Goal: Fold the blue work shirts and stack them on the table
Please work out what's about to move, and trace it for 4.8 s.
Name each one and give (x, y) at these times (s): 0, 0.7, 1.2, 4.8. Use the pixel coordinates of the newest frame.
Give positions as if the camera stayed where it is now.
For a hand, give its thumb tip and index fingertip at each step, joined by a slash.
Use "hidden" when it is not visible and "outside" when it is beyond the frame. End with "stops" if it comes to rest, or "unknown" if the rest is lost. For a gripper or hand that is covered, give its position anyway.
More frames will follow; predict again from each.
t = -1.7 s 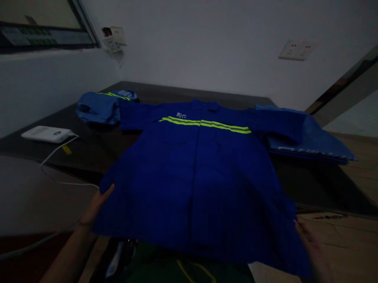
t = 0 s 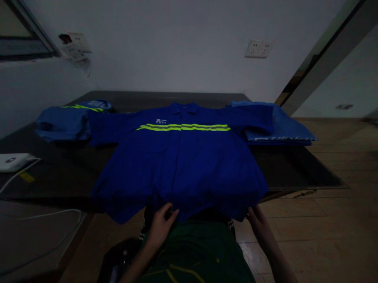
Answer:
dark blue work shirt with reflective stripes: (179, 156) (180, 156) (180, 156) (188, 155)
right hand: (248, 207)/(246, 201) (255, 211)/(249, 211) (257, 212)/(252, 212) (180, 109)/(185, 105)

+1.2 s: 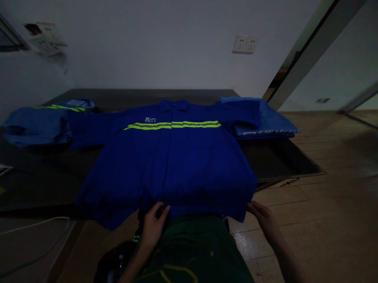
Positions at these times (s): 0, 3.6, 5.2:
dark blue work shirt with reflective stripes: (171, 154) (180, 153) (179, 148)
right hand: (247, 204)/(243, 204) (169, 106)/(174, 102) (169, 114)/(170, 111)

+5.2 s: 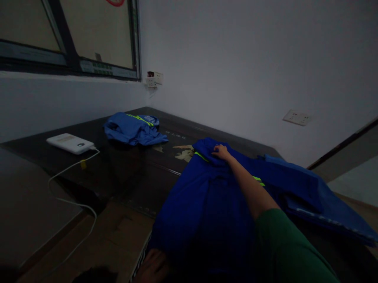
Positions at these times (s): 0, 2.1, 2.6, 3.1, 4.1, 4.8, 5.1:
dark blue work shirt with reflective stripes: (220, 193) (225, 198) (227, 199) (226, 199) (226, 194) (218, 190) (218, 189)
left hand: (168, 272)/(174, 271) (161, 264)/(160, 250) (159, 274)/(157, 260) (161, 265)/(156, 255) unknown
right hand: (214, 152)/(215, 150) (213, 176)/(207, 171) (213, 177)/(207, 171) (213, 177)/(208, 171) (214, 179)/(206, 173) (205, 188)/(195, 184) (204, 188)/(195, 182)

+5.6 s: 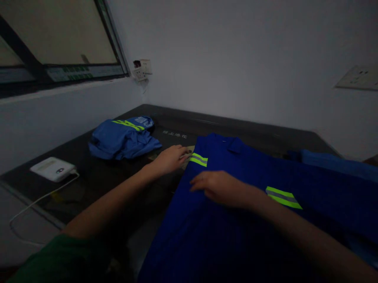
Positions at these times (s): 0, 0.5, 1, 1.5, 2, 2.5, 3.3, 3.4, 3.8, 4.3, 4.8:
dark blue work shirt with reflective stripes: (227, 208) (229, 210) (223, 201) (225, 203) (228, 206) (222, 215) (215, 243) (215, 243) (224, 214) stops
left hand: (187, 157)/(189, 155) (189, 258)/(201, 225) (180, 271)/(196, 230) (185, 276)/(198, 241) outside outside (155, 243)/(157, 240) (186, 196)/(190, 193) (205, 161)/(210, 160) (211, 169)/(209, 172) (213, 174)/(208, 176)
right hand: (204, 186)/(191, 186) (198, 141)/(203, 139) (198, 134)/(199, 132) (188, 155)/(191, 146) (183, 164)/(181, 160) (177, 169)/(179, 169) (216, 173)/(213, 168) (222, 181)/(218, 172) (211, 179)/(207, 175) (211, 173)/(209, 177) (209, 189)/(208, 185)

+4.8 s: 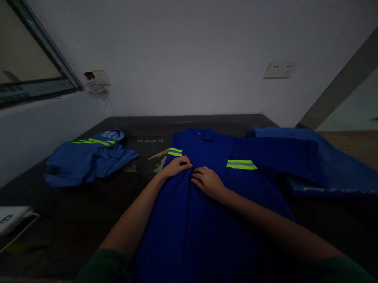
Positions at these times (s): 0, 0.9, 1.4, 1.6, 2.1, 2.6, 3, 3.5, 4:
dark blue work shirt with reflective stripes: (204, 193) (204, 191) (204, 191) (204, 191) (202, 191) (202, 211) (201, 242) (207, 224) (206, 211)
left hand: (192, 165)/(189, 169) (194, 167)/(196, 157) (184, 160)/(184, 154) (186, 166)/(188, 160) (187, 169)/(189, 160) (188, 169)/(189, 161) (188, 180)/(186, 168) (191, 180)/(187, 166) (178, 172)/(182, 164)
right hand: (192, 179)/(191, 177) (227, 175)/(226, 163) (220, 163)/(217, 156) (199, 175)/(200, 177) (181, 192)/(185, 196) unknown

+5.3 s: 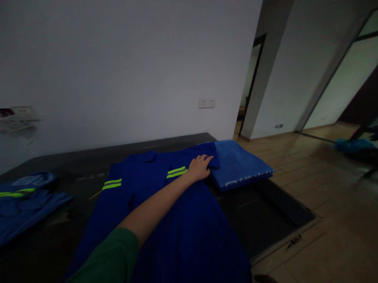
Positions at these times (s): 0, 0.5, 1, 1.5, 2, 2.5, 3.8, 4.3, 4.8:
dark blue work shirt with reflective stripes: hidden (159, 210) (143, 221) (131, 235) (131, 235) (122, 250) (121, 239) (105, 262) (125, 239)
left hand: (207, 170)/(211, 158) (203, 148)/(203, 146) (114, 173)/(112, 169) (98, 188)/(98, 178) (100, 205)/(103, 203) outside outside outside (181, 249)/(184, 224)

